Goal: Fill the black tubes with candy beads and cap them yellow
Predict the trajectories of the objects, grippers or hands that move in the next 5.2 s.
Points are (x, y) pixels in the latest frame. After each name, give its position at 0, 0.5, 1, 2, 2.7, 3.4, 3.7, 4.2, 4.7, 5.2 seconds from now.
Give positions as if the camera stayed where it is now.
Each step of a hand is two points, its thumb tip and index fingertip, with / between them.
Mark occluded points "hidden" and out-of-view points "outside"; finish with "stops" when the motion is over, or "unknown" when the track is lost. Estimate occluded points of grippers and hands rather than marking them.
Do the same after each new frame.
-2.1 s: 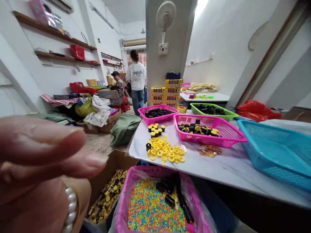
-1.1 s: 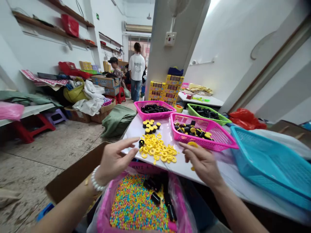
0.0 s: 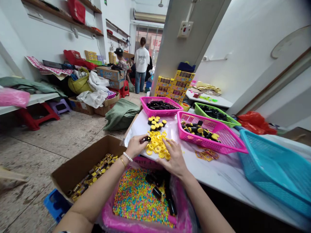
black tube: (145, 139) (139, 140) (139, 144) (139, 144) (140, 146) (139, 146) (139, 146) (188, 119) hidden hidden
yellow cap: hidden hidden hidden (141, 143) (142, 144) (142, 144) (140, 144) (193, 121) hidden hidden
yellow cap: hidden hidden hidden hidden hidden hidden hidden (173, 154) (173, 154) (182, 158)
left hand: (146, 142)/(148, 136) (141, 142)/(141, 136) (141, 146)/(141, 139) (141, 147)/(143, 144) (143, 139)/(146, 145) (142, 141)/(145, 144) (141, 148)/(147, 142) (143, 158)/(146, 156) (145, 180)/(149, 177) (148, 183)/(153, 176)
right hand: (157, 157)/(163, 139) (151, 146)/(150, 138) (147, 137)/(143, 135) (140, 140)/(142, 140) (139, 140)/(144, 142) (139, 140)/(142, 140) (139, 143)/(143, 142) (184, 124)/(187, 119) (183, 173)/(181, 169) (182, 166)/(182, 160)

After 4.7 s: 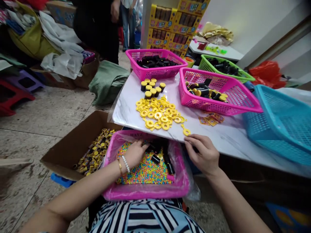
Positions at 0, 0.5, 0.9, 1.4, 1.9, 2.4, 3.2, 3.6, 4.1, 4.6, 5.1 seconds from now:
black tube: hidden (149, 153) (139, 149) (133, 123) (137, 138) (140, 153) (128, 121) stops
yellow cap: (186, 131) (194, 135) (192, 133) (186, 131) (180, 131) (174, 129) (107, 116) (104, 119) (104, 118) (106, 120) (109, 117)
left hand: (143, 152)/(148, 148) (147, 156)/(151, 148) (137, 146)/(141, 140) (139, 128)/(135, 120) (136, 164)/(137, 163) (140, 159)/(145, 148) (134, 126)/(136, 115) (134, 125)/(138, 120) (133, 118)/(138, 121) (133, 121)/(137, 118) (134, 123)/(136, 120)
right hand: (186, 143)/(184, 139) (185, 137)/(184, 130) (187, 132)/(189, 121) (183, 129)/(184, 129) (184, 125)/(186, 125) (183, 125)/(184, 123) (129, 115)/(136, 116) (127, 116)/(134, 117) (126, 116)/(135, 116) (129, 113)/(134, 117) (125, 118)/(133, 116)

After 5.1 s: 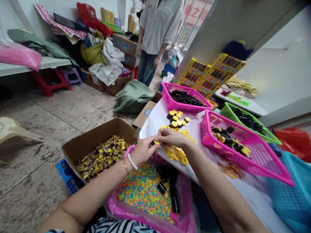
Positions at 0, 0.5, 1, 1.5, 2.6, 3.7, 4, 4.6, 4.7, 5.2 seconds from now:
yellow cap: (157, 142) (185, 134) hidden hidden hidden hidden hidden hidden hidden hidden
black tube: hidden hidden hidden hidden hidden (158, 194) (159, 190) (162, 178) (160, 175) (158, 160)
yellow cap: hidden hidden hidden (199, 163) (209, 162) (209, 162) (203, 161) (205, 161) (204, 161) (199, 162)
left hand: (160, 147)/(161, 145) (156, 152)/(158, 143) (174, 154)/(175, 147) (171, 151)/(172, 147) (161, 197)/(157, 189) (155, 195)/(160, 190) (151, 195)/(151, 197) (163, 185)/(167, 176) (160, 182)/(165, 176) (148, 202)/(149, 204)
right hand: (154, 140)/(159, 140) (180, 134)/(183, 133) (208, 150)/(207, 150) (199, 162)/(194, 160) (209, 163)/(208, 160) (208, 163)/(207, 158) (203, 163)/(203, 157) (205, 162)/(208, 156) (204, 162)/(207, 158) (200, 163)/(202, 160)

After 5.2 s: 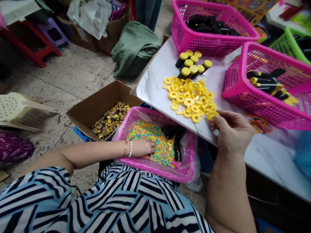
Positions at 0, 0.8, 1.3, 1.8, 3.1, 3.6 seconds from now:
black tube: (158, 116) (153, 94) (148, 93) (150, 94) stops
yellow cap: (212, 115) (165, 88) (153, 90) (154, 92) stops
left hand: (151, 152)/(152, 153) (154, 99)/(156, 91) (154, 99)/(158, 92) (155, 100)/(157, 93) (157, 97)/(159, 87) (156, 98)/(160, 88)
right hand: (213, 115)/(217, 112) (164, 87)/(166, 86) (151, 87)/(156, 89) (152, 87)/(156, 90) (163, 88)/(162, 88) (150, 92)/(155, 86)

